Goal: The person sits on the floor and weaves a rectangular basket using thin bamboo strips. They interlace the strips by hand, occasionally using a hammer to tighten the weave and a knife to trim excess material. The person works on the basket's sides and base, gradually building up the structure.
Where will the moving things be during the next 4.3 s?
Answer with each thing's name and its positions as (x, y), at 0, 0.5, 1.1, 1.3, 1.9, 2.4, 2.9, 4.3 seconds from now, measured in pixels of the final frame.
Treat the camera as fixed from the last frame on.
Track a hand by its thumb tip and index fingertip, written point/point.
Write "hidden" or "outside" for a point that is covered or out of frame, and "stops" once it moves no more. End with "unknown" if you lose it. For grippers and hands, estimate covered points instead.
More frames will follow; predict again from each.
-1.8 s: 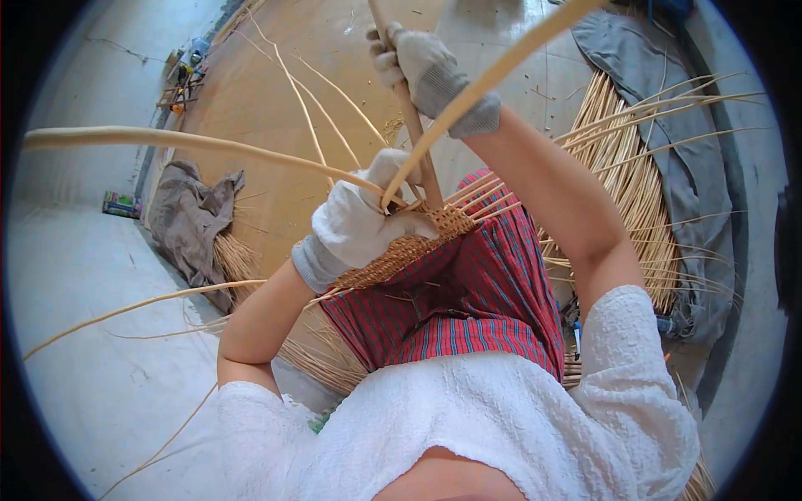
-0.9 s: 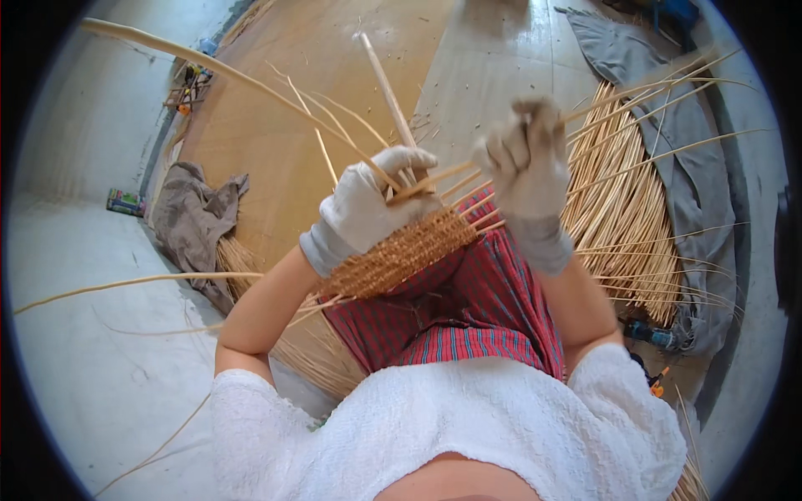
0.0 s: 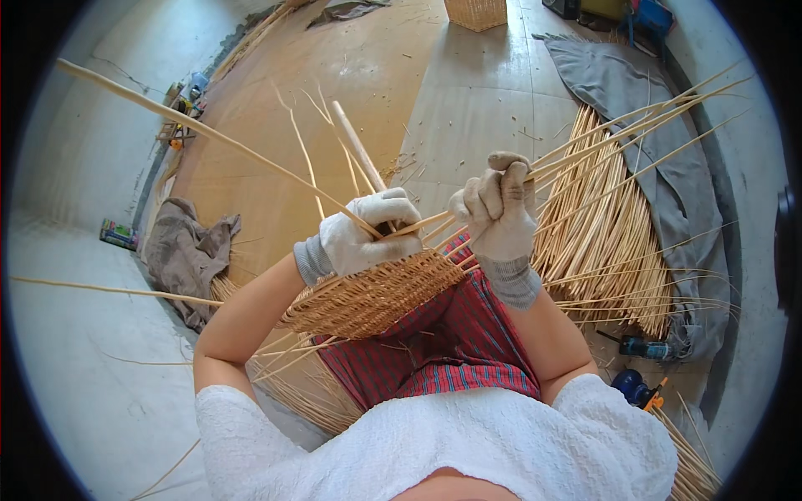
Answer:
woven rectangular basket: (373, 291) (374, 275) (370, 273) (366, 280) (372, 281) (375, 281) (379, 284) (346, 283)
thick wooden stick: (361, 153) (349, 155) (356, 159) (355, 160) (343, 156) (340, 151) (352, 160) hidden
left hand: (414, 248)/(410, 236) (396, 210)/(382, 220) (381, 261)/(403, 206) (386, 253)/(394, 222) (391, 236)/(387, 217) (393, 232)/(388, 214) (403, 227)/(385, 222) (381, 211)/(362, 199)
right hand: (527, 171)/(494, 158) (548, 185)/(526, 174) (467, 265)/(446, 258) (460, 269)/(440, 262) (411, 337)/(399, 329) (433, 189)/(456, 202) (378, 223)/(355, 186) (403, 254)/(412, 246)

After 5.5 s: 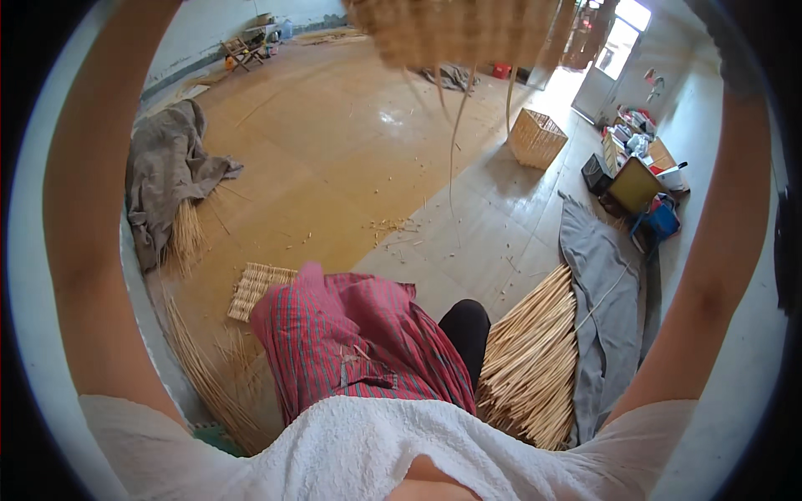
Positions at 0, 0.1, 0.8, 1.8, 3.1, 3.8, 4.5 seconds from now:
woven rectangular basket: (434, 70) (444, 54) (373, 286) stops

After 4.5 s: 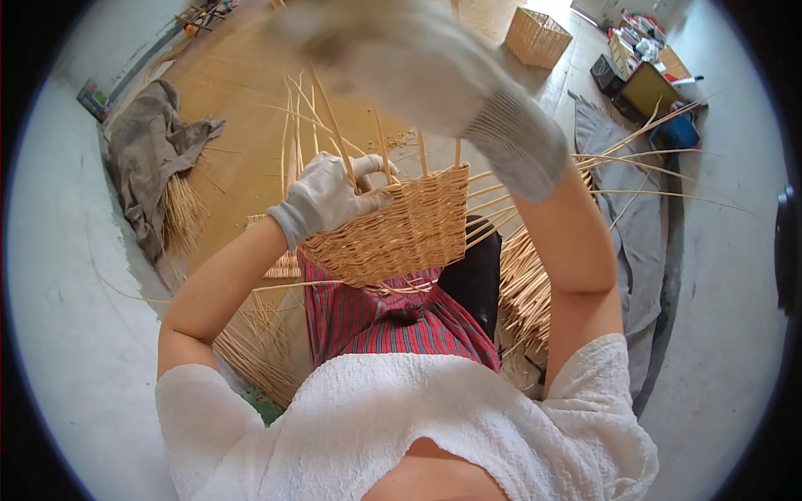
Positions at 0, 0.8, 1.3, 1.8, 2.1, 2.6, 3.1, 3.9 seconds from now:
left hand: (378, 198)/(386, 171) (430, 186)/(418, 175) (426, 173)/(427, 147) (437, 189)/(437, 165) (430, 184)/(426, 165) (426, 152)/(411, 139) (416, 191)/(418, 163) (437, 193)/(431, 169)
right hand: (309, 46)/(291, 17) (529, 216)/(536, 197) (429, 70)/(431, 71) (468, 155)/(489, 105) (428, 200)/(451, 165) (426, 187)/(450, 160) (472, 80)/(481, 60) (550, 182)/(546, 166)

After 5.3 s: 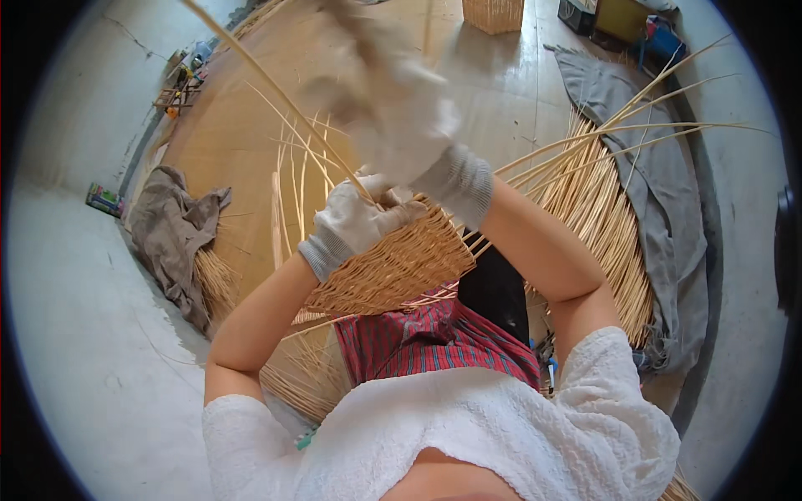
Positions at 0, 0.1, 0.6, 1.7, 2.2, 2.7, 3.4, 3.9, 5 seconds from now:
woven rectangular basket: (391, 263) (381, 273) (395, 273) (365, 265) (400, 264) (397, 273) (389, 272) (398, 278) (390, 273)
thick wooden stick: hidden hidden hidden hidden (569, 242) (388, 138) (402, 139) (466, 124) (400, 137)
left hand: (417, 214)/(415, 180) (413, 213)/(410, 174) (376, 196)/(381, 179) (322, 186)/(321, 170) (411, 229)/(408, 200) (425, 250)/(416, 192) (434, 251)/(436, 199) (430, 252)/(410, 211) (425, 243)/(425, 191)
right hand: (354, 79)/(377, 13) (328, 109)/(329, 74) (546, 221)/(529, 222) (523, 388)/(520, 394) (562, 252)/(549, 237) (395, 133)/(376, 141) (410, 146)/(400, 131) (477, 56)/(469, 57) (378, 75)/(369, 90)

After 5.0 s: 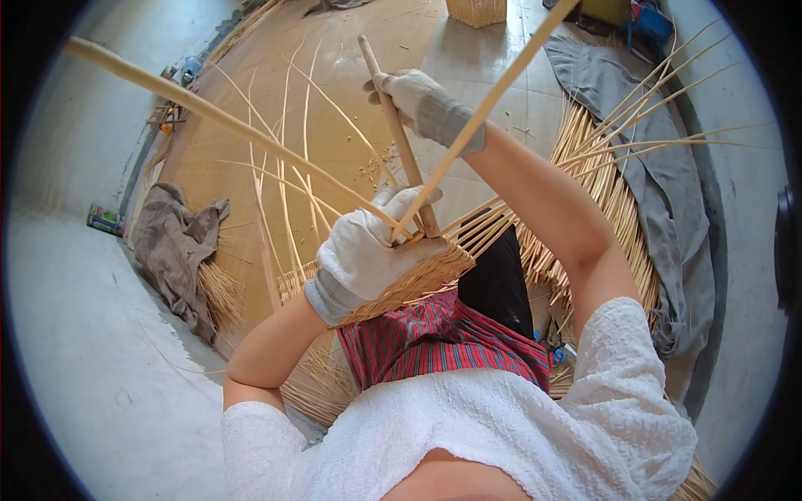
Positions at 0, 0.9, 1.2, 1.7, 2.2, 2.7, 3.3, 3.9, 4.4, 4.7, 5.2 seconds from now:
woven rectangular basket: (401, 278) (395, 264) (390, 274) (395, 267) (393, 262) (386, 270) (396, 271) (392, 275) (386, 275) (393, 273) (365, 275)
thick wooden stick: (400, 138) (372, 132) (372, 135) (379, 140) (377, 142) (365, 151) (365, 147) hidden hidden hidden hidden
left hand: (435, 244)/(431, 192) (417, 218)/(417, 190) (415, 227)/(412, 211) (420, 203)/(407, 211) (412, 194)/(399, 194) (398, 228)/(399, 206) (399, 216)/(394, 203) (421, 214)/(408, 210) (413, 217)/(403, 191) (415, 218)/(400, 194) (411, 207)/(403, 194)
right hand: (373, 76)/(365, 93) (536, 120)/(508, 102) (527, 105)/(495, 92) (575, 106)/(550, 86) (485, 255)/(464, 242) (445, 270)/(431, 260) (497, 176)/(497, 165) (398, 208)/(372, 175) (440, 219)/(430, 201) (427, 78)/(450, 65) (430, 249)/(427, 248)

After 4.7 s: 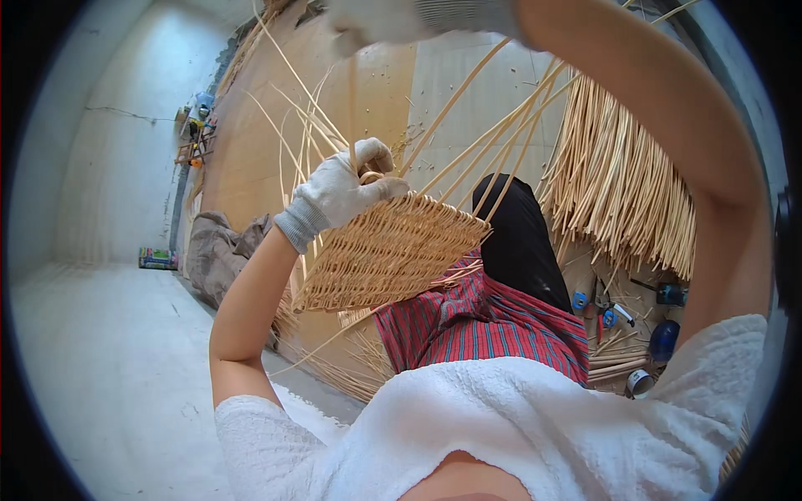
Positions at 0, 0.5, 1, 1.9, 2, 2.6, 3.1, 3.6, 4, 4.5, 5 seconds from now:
woven rectangular basket: (388, 250) (371, 258) (372, 257) (143, 341) (129, 337) (194, 257) (289, 304) (321, 300) (324, 256) (345, 291) (340, 286)
thick wooden stick: hidden hidden hidden hidden hidden hidden hidden hidden hidden (253, 270) (254, 286)
left hand: (397, 193)/(380, 174) (394, 184)/(388, 173) (430, 203)/(391, 183) (109, 243)/(110, 232) (94, 249)/(99, 235) (115, 291)/(124, 278) (249, 332)/(255, 324) (276, 351)/(277, 342) (282, 287)/(277, 282) (312, 299)/(305, 275) (306, 296)/(301, 280)
right hand: (349, 63)/(374, 41) (433, 221)/(436, 221) (435, 237)/(448, 219) (86, 251)/(61, 225) unknown

